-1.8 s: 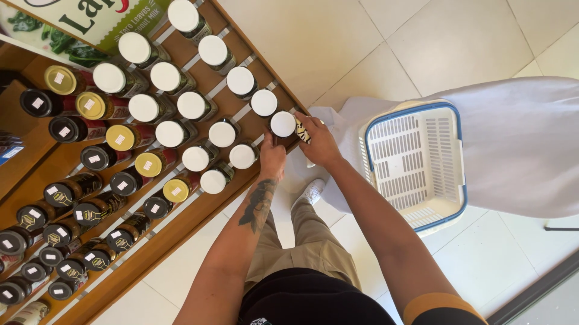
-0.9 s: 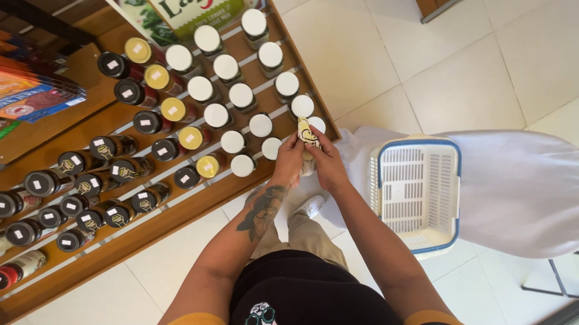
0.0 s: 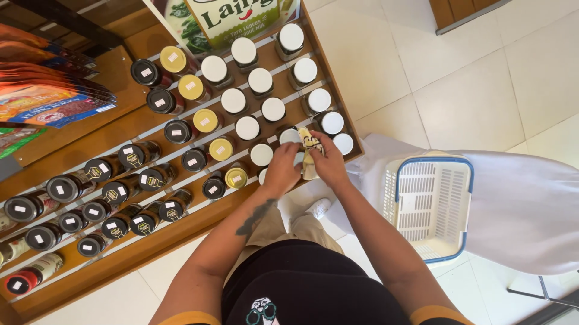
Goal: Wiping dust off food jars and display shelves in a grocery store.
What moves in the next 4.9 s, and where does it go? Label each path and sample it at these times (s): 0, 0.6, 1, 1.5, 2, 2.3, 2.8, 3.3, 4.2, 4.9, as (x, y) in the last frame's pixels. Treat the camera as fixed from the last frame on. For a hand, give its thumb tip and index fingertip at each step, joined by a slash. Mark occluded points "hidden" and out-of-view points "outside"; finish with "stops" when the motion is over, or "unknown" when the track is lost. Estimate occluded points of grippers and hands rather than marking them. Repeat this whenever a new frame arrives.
yellow patterned cloth: (309, 148) (317, 168) (326, 172) (353, 166) (413, 195) (421, 203) (417, 195) (418, 193) (415, 193) (308, 160)
white-lidded green jar: (299, 158) (299, 161) (298, 163) (344, 161) (434, 183) (439, 188) (435, 180) stops
left hand: (299, 165)/(299, 144) (301, 173)/(296, 148) (301, 174)/(296, 149) (351, 173)/(344, 144) (428, 193)/(443, 168) (444, 197)/(460, 177) (436, 187)/(449, 170) (430, 183)/(444, 169) (412, 193)/(421, 182) (297, 154)/(289, 128)
right hand: (311, 149)/(311, 132) (320, 166)/(320, 149) (329, 172)/(327, 154) (356, 168)/(354, 148) (423, 193)/(425, 179) (437, 196)/(436, 188) (430, 189)/(431, 181) (430, 188)/(432, 180) (411, 195)/(413, 183) (308, 162)/(311, 144)

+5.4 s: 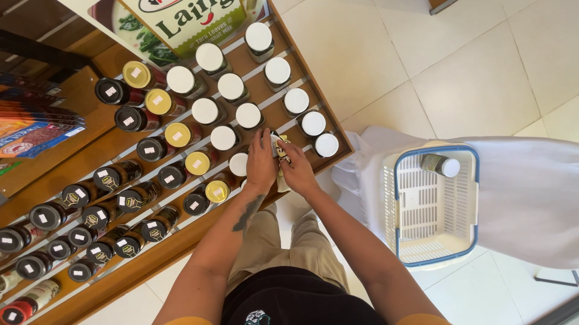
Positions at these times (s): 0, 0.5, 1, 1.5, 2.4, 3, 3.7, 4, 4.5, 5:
yellow patterned cloth: (283, 158) (297, 168) (377, 202) (422, 207) (412, 194) (417, 207) (331, 131) (276, 117) (264, 100) (270, 102)
white-lidded green jar: (274, 144) (280, 151) (381, 187) (436, 194) (428, 180) (444, 185) stops
left hand: (272, 157)/(266, 129) (282, 164)/(277, 137) (386, 201)/(398, 169) (432, 200)/(448, 180) (420, 195)/(419, 168) (417, 207)/(413, 186) (327, 148)/(320, 131) (251, 123)/(243, 113) (239, 116)/(235, 112) (238, 119)/(233, 111)
right hand: (283, 162)/(280, 141) (298, 171)/(297, 149) (381, 195)/(385, 177) (415, 202)/(436, 191) (406, 183)/(430, 183) (410, 208)/(427, 204) (321, 148)/(326, 127) (261, 137)/(270, 106) (247, 129)/(255, 98) (254, 135)/(267, 101)

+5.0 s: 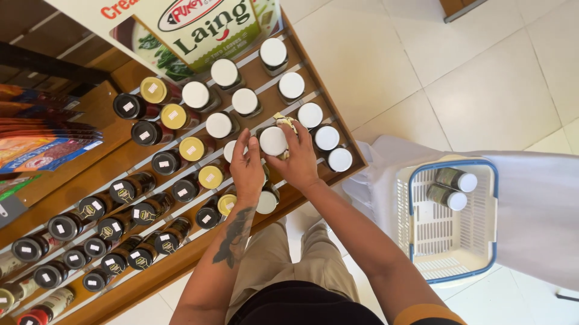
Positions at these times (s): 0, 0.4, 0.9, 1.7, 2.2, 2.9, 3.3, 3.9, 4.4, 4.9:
yellow patterned cloth: (285, 125) (368, 151) (487, 221) (456, 233) (450, 238) (401, 171) (289, 117) (273, 92) (281, 116) (442, 176)
white-lidded green jar: (273, 142) (352, 158) (469, 218) (448, 223) (447, 225) (454, 225) stops
white-lidded green jar: (245, 103) (245, 103) (245, 103) (245, 103) (245, 103) (245, 103) (245, 103) (258, 102) (270, 119) (418, 169)
left hand: (253, 140)/(247, 131) (335, 153)/(331, 138) (462, 207)/(452, 194) (448, 222)/(437, 215) (444, 226)/(433, 213) (394, 176)/(393, 166) (270, 126)/(276, 116) (251, 111)/(263, 111) (247, 125)/(247, 119) (406, 171)/(394, 150)
right hand: (268, 155)/(282, 123) (339, 171)/(369, 146) (456, 221)/(492, 214) (442, 225)/(464, 222) (438, 232)/(467, 226) (393, 177)/(408, 160) (279, 131)/(284, 104) (255, 115)/(265, 85) (267, 134)/(281, 102) (409, 181)/(451, 161)

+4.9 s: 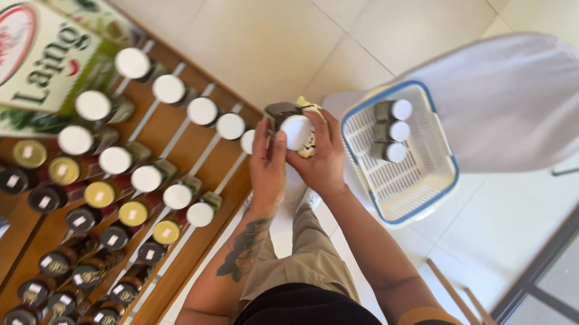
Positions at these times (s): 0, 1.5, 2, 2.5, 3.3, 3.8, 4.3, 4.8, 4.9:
yellow patterned cloth: (308, 129) (426, 150) (406, 155) (272, 119) (120, 91) (127, 107) (178, 131) (412, 155) (438, 166)
white-lidded green jar: (293, 129) (420, 145) (435, 152) stops
white-lidded green jar: (100, 107) (100, 107) (100, 107) (100, 107) (113, 107) (118, 117) (166, 127) (392, 146) (419, 156)
left hand: (280, 136)/(270, 119) (391, 168)/(404, 148) (390, 173)/(399, 148) (271, 149)/(266, 121) (120, 132)/(117, 124) (112, 135)/(106, 129) (147, 138)/(144, 122) (367, 141)/(363, 128) (394, 149)/(389, 139)
right hand: (283, 147)/(307, 111) (409, 152)/(431, 140) (398, 160)/(411, 143) (272, 132)/(268, 107) (124, 126)/(99, 87) (134, 134)/(114, 98) (161, 149)/(159, 105) (383, 161)/(416, 135) (411, 165)/(445, 145)

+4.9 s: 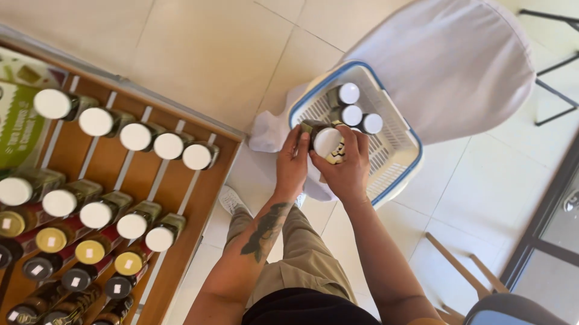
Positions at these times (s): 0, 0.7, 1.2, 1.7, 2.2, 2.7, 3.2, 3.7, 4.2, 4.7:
yellow patterned cloth: (337, 149) (387, 155) (379, 150) (369, 135) (204, 161) (71, 185) (36, 155) (31, 148) (44, 156) (78, 167)
white-lidded green jar: (325, 141) (381, 148) (375, 146) (364, 156) (349, 168) stops
left hand: (305, 137)/(303, 126) (361, 165)/(357, 155) (360, 166)/(354, 156) (349, 151)/(346, 147) (209, 168)/(214, 153) (81, 187)/(96, 176) (45, 182)/(41, 172) (26, 186)/(20, 177) (23, 191)/(11, 181) (53, 185)/(40, 175)
right hand: (313, 152)/(339, 127) (371, 156)/(393, 141) (366, 153)/(384, 138) (364, 148)/(381, 123) (206, 178)/(196, 156) (98, 214)/(46, 193) (73, 168)/(36, 153) (92, 173)/(65, 147) (114, 164)/(87, 154) (141, 180)/(115, 166)

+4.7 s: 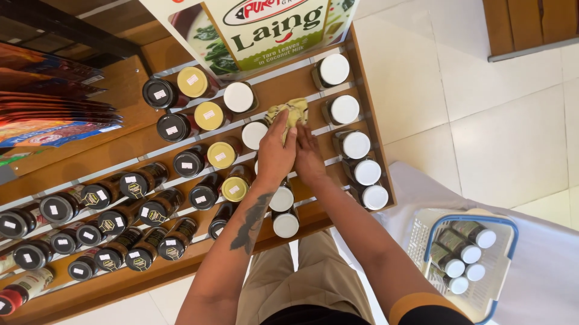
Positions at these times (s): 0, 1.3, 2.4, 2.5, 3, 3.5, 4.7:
yellow patterned cloth: (289, 116) (305, 182) (251, 110) (227, 95) (284, 105) (297, 121) (177, 240)
white-lidded green jar: (240, 98) (240, 98) (240, 98) (240, 98) (244, 98) (243, 98) (171, 175)
left hand: (293, 129)/(285, 110) (326, 191)/(327, 174) (245, 157)/(227, 137) (238, 147)/(217, 125) (250, 117)/(216, 86) (246, 117)/(224, 90) (172, 228)/(158, 186)
right hand: (293, 153)/(291, 129) (320, 213)/(320, 197) (257, 130)/(252, 109) (238, 123)/(225, 102) (293, 107)/(290, 96) (307, 117)/(302, 115) (194, 283)/(178, 227)

